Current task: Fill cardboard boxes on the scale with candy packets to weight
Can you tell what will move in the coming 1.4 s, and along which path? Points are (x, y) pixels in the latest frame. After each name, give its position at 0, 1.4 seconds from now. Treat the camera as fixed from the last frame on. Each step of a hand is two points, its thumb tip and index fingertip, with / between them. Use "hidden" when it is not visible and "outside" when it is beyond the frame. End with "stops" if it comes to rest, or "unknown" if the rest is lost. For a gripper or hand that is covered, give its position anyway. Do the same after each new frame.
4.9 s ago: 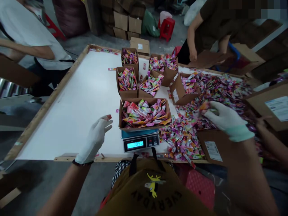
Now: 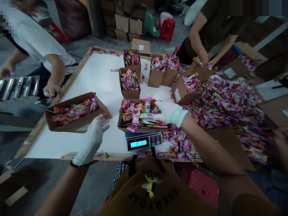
right hand: (151, 117)/(154, 108) (151, 123)/(149, 117)

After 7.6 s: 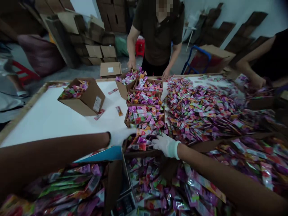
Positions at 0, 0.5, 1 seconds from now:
open cardboard box of candy: (145, 137) (150, 140) (158, 139)
right hand: (161, 154)/(154, 151) (165, 158)/(155, 150) (144, 212)/(147, 184)

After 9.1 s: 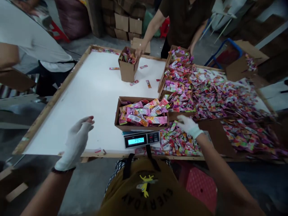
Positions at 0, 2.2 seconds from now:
left hand: (92, 121)/(93, 118) (140, 109)/(143, 104)
right hand: (177, 125)/(175, 119) (150, 113)/(142, 104)

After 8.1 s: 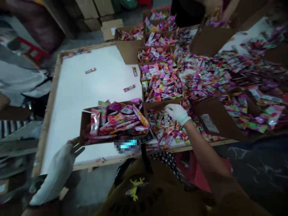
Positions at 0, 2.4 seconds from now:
open cardboard box of candy: (162, 90) (162, 104)
right hand: (165, 109)/(165, 110) (186, 114)/(180, 112)

